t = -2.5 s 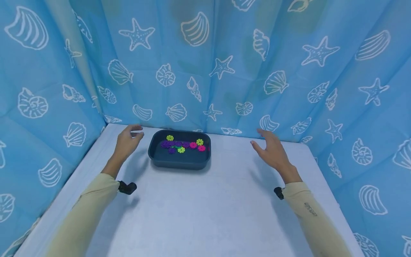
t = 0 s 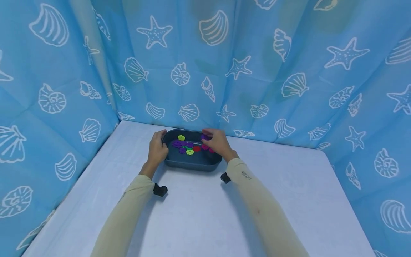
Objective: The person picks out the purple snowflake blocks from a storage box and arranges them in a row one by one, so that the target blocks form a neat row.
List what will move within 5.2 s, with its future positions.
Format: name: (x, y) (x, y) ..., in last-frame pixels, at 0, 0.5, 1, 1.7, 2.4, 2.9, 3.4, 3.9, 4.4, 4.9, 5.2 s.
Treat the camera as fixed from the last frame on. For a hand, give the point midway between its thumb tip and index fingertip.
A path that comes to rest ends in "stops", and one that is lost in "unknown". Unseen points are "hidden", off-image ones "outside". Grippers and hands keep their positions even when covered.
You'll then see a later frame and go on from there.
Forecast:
purple snowflake block: (205, 138) (231, 143) (233, 152) stops
purple snowflake block: (189, 144) (189, 144) (189, 144) (189, 144) (189, 144) (189, 145) (191, 145) (198, 139) (231, 136) (241, 151) (241, 153)
right hand: (206, 135) (230, 140) (233, 150) (233, 149) (199, 139) (192, 144) (194, 145) (198, 138) (229, 135) (240, 150) (240, 152)

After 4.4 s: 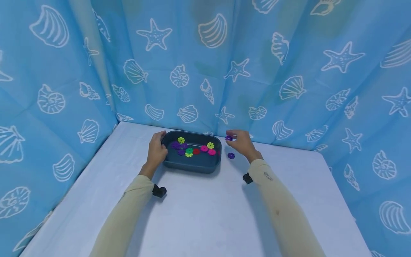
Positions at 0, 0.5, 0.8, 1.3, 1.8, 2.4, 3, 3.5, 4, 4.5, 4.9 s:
purple snowflake block: (229, 138) (240, 153) (239, 154) stops
purple snowflake block: (181, 151) (181, 151) (181, 151) (181, 151) (181, 151) (181, 151) (182, 152) (183, 151) (183, 151) (196, 140) (232, 140)
right hand: (228, 136) (238, 151) (238, 153) (238, 154) (234, 144) (194, 144) (183, 152) (183, 152) (183, 150) (197, 139) (231, 138)

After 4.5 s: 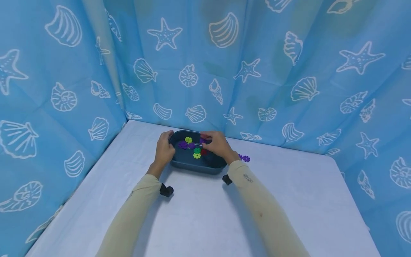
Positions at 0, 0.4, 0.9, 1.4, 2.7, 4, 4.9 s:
purple snowflake block: (204, 141) (240, 141) (256, 158) stops
purple snowflake block: (191, 146) (191, 146) (191, 146) (191, 146) (191, 146) (194, 149) (244, 136)
right hand: (205, 139) (239, 139) (255, 156) (254, 157) (198, 143) (195, 147) (244, 135)

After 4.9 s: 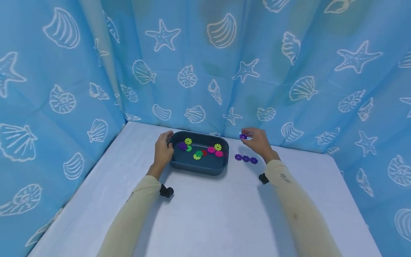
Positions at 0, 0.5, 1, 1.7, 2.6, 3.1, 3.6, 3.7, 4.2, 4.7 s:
purple snowflake block: (243, 136) (263, 156) (263, 160) hidden (262, 161) stops
right hand: (243, 135) (262, 154) (261, 158) (239, 143) (197, 147) (186, 147) (186, 149) (185, 149) (185, 148) (190, 143)

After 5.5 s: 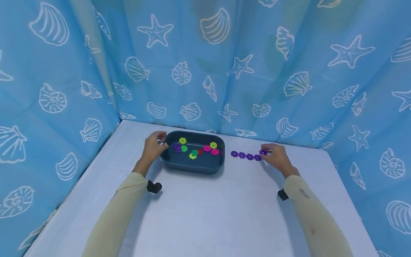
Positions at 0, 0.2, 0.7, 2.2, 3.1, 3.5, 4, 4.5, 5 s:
right hand: (261, 151) (265, 155) (265, 156) (181, 147) stops

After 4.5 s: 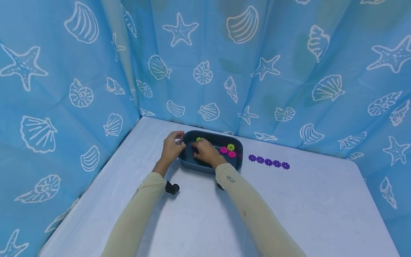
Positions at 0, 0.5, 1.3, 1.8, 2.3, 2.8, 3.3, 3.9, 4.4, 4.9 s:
purple snowflake block: (195, 149) (196, 149) (198, 146) (236, 138) (293, 162) (297, 167) stops
right hand: (196, 149) (196, 148) (199, 143) (236, 135) (291, 157) (295, 163) (293, 160) (237, 140) (197, 147) (196, 153)

